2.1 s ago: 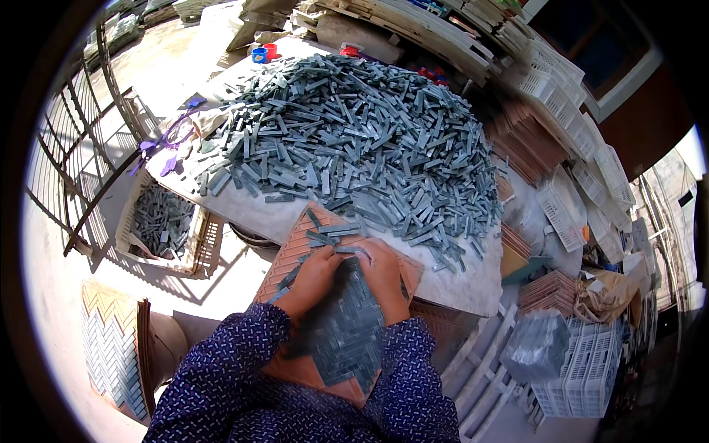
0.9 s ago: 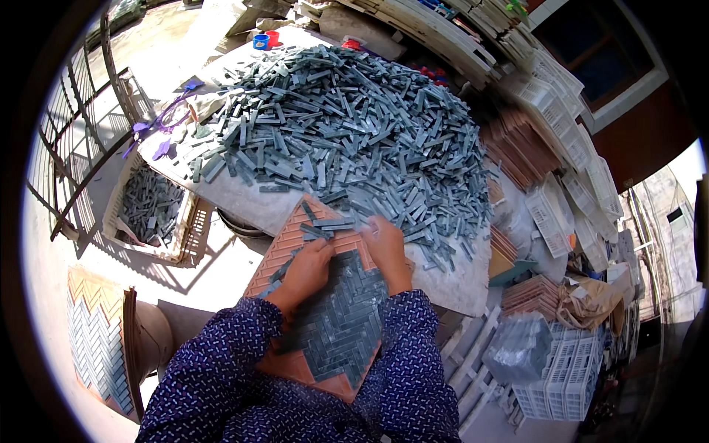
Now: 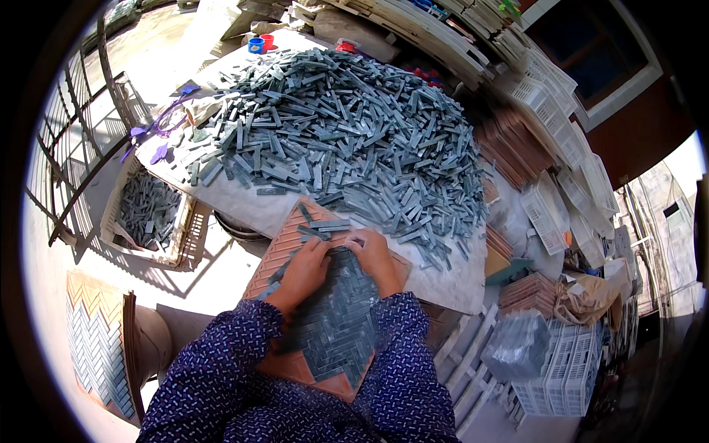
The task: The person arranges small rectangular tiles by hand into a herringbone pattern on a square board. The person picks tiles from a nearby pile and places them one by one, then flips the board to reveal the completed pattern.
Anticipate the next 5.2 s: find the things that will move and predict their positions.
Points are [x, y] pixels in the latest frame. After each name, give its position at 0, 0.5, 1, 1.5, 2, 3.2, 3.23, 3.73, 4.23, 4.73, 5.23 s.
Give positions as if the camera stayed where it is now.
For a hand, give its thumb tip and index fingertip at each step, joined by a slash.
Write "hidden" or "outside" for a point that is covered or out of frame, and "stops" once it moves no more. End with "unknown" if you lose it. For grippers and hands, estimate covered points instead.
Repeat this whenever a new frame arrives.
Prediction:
left hand: [328, 259]/[330, 247] [323, 259]/[326, 247] [320, 299]/[316, 264] [334, 284]/[338, 246] [335, 332]/[338, 294] [235, 343]/[234, 331] [235, 343]/[234, 331] [241, 336]/[240, 324] [242, 334]/[245, 322] [242, 332]/[244, 323] [260, 308]/[257, 299]
right hand: [347, 243]/[349, 239] [355, 251]/[355, 245] [376, 317]/[373, 314] [384, 316]/[382, 313] [370, 321]/[370, 318] [272, 357]/[273, 348] [271, 358]/[273, 349] [275, 358]/[273, 346] [283, 339]/[281, 328] [270, 340]/[273, 321] [272, 328]/[275, 316]

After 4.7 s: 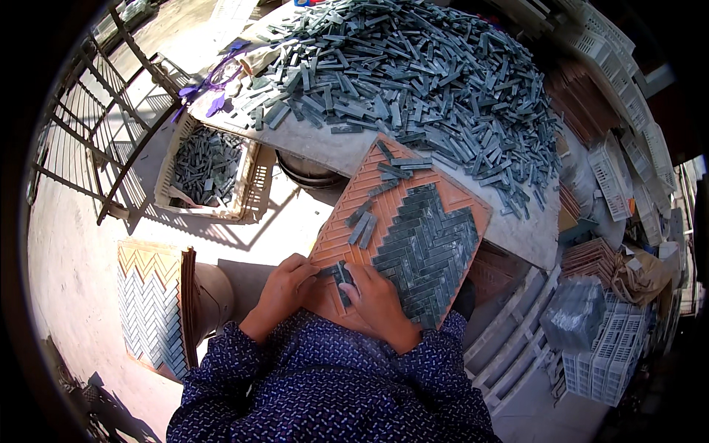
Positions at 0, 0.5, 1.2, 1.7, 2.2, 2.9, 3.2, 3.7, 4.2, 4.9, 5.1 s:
gray-green rectangular tile: [359, 228] [359, 228] [329, 251] [329, 259] [334, 262] hidden hidden hidden hidden hidden hidden
gray-green rectangular tile: [368, 233] [368, 233] [363, 239] [365, 242] [369, 242] [398, 218] [397, 222] [396, 228] stops
gray-green rectangular tile: [359, 213] [359, 213] [359, 213] [359, 213] [359, 213] [356, 220] [352, 243] hidden hidden hidden hidden
gray-green rectangular tile: [383, 187] [383, 187] [383, 187] [383, 187] [383, 187] [383, 187] [383, 187] [383, 187] [386, 186] [317, 256] hidden
left hand: [313, 280]/[316, 270] [335, 253]/[332, 243] [312, 260]/[311, 250] [314, 264]/[316, 257] [318, 270]/[325, 257] [341, 245]/[342, 223] [340, 247]/[343, 235] [343, 268]/[358, 267] [371, 207]/[370, 194] [315, 258]/[317, 251] [322, 246]/[323, 243]
right hand: [344, 288]/[348, 267] [347, 274]/[352, 262] [358, 235]/[374, 218] [374, 234]/[371, 224] [374, 243]/[366, 233] [393, 225]/[402, 214] [387, 237]/[392, 225] [400, 255]/[403, 245] [404, 255]/[406, 247] [411, 262]/[413, 255] [413, 265]/[416, 257]

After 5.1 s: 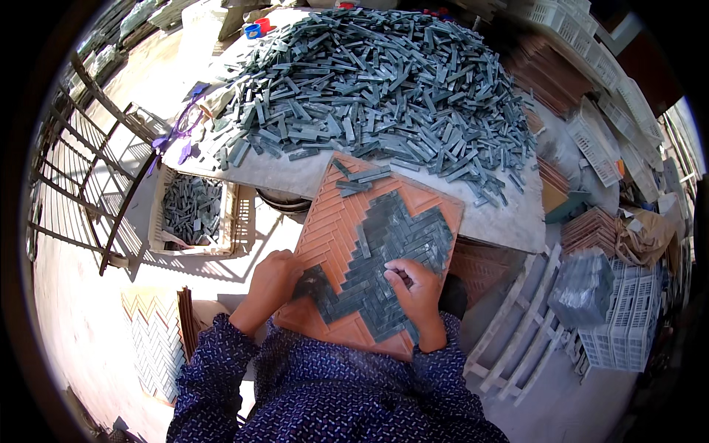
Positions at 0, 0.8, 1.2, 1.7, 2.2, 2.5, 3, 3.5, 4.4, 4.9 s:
gray-green rectangular tile: hidden [304, 245] [312, 263] [319, 280] hidden hidden hidden hidden hidden hidden
gray-green rectangular tile: hidden [351, 196] [351, 196] [351, 196] [351, 196] [351, 196] [324, 237] [305, 265] hidden hidden
gray-green rectangular tile: hidden hidden hidden hidden hidden [367, 174] [367, 174] [367, 174] [311, 243] [313, 255]
left hand: [299, 269]/[299, 266] [299, 254]/[299, 241] [300, 272]/[303, 261] [313, 277]/[328, 272] [290, 280]/[292, 276] [293, 282]/[297, 276] [290, 282]/[294, 274] [300, 275]/[301, 267] [305, 278]/[304, 267] [311, 274]/[308, 264]
right hand: [386, 274]/[388, 266] [395, 277]/[396, 270] [393, 278]/[395, 270] [396, 278]/[398, 270] [393, 277]/[395, 270] [367, 246]/[366, 238] [338, 237]/[335, 229] [319, 264]/[317, 257] [325, 243]/[324, 238] [330, 255]/[324, 248]

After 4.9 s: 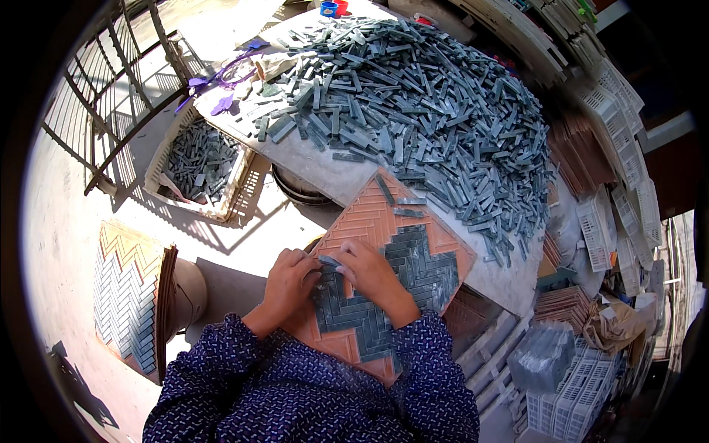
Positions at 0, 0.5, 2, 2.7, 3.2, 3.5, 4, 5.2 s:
gray-green rectangular tile: [409, 213] [409, 213] [387, 215] [347, 270] hidden hidden hidden hidden
gray-green rectangular tile: [412, 202] [412, 202] [412, 202] [412, 202] [415, 191] [392, 220] [353, 263] hidden
left hand: [316, 276]/[317, 266] [310, 265]/[315, 256] [326, 287]/[346, 256] [320, 288]/[335, 254] [339, 298]/[350, 255] [329, 306]/[338, 265] [326, 300]/[338, 262] [329, 300]/[340, 263]
right hand: [343, 265]/[338, 256] [337, 255]/[333, 247] [384, 221]/[387, 212] [348, 266]/[350, 260] [402, 206]/[405, 195] [383, 230]/[384, 216] [356, 256]/[352, 247] [385, 198]/[391, 187]

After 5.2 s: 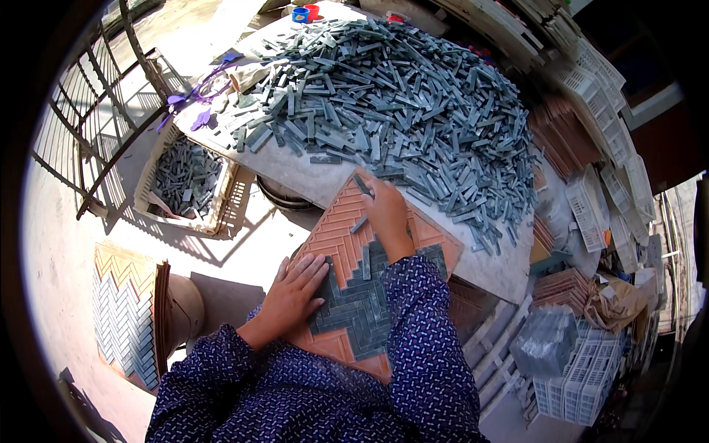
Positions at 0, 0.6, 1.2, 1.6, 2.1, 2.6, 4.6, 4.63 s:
gray-green rectangular tile: [367, 262] [367, 262] [367, 262] [363, 266] [358, 254] [352, 263] hidden hidden
gray-green rectangular tile: [362, 185] [356, 275] hidden hidden hidden hidden hidden hidden
left hand: [319, 303]/[326, 266] [319, 293]/[324, 256] [329, 281]/[330, 251] [337, 286]/[335, 251] [337, 283]/[339, 254] [325, 278]/[329, 260] [339, 303]/[346, 263] [341, 307]/[347, 267]
right hand: [365, 198]/[370, 187] [353, 282]/[363, 268] [368, 298]/[376, 289] [365, 273]/[366, 262] [360, 265]/[362, 256] [352, 267]/[357, 257] [370, 230]/[368, 224] [368, 229]/[366, 221]

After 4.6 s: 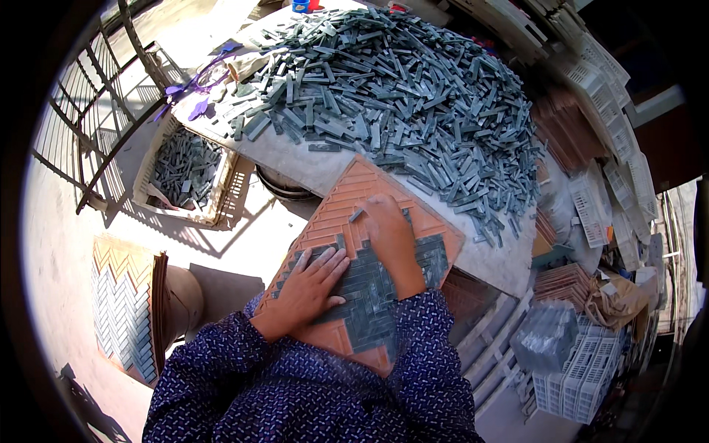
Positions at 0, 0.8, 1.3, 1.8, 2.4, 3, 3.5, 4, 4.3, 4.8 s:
gray-green rectangular tile: [360, 212] [365, 204] [383, 199] stops
handful of gray-green tiles: hidden hidden hidden [429, 165] [412, 175] [396, 224] [389, 231] stops
gray-green rectangular tile: hidden hidden hidden hidden hidden hidden [397, 262] [398, 257] [383, 270] [321, 235]
left hand: [341, 298]/[348, 256] [333, 316]/[343, 276] [336, 287]/[336, 245] [331, 288]/[333, 246] [335, 283]/[335, 244] [341, 284]/[340, 244] [341, 261]/[345, 243] [344, 246]/[350, 238] [364, 277]/[368, 271] [313, 240]/[315, 230]
right hand: [370, 217]/[367, 209] [379, 197]/[382, 202] [409, 189]/[430, 154] [401, 182]/[418, 158] [401, 180]/[408, 164] [395, 231]/[403, 213] [398, 280]/[403, 279] [396, 271]/[400, 271] [389, 283]/[380, 285] [396, 249]/[404, 242]

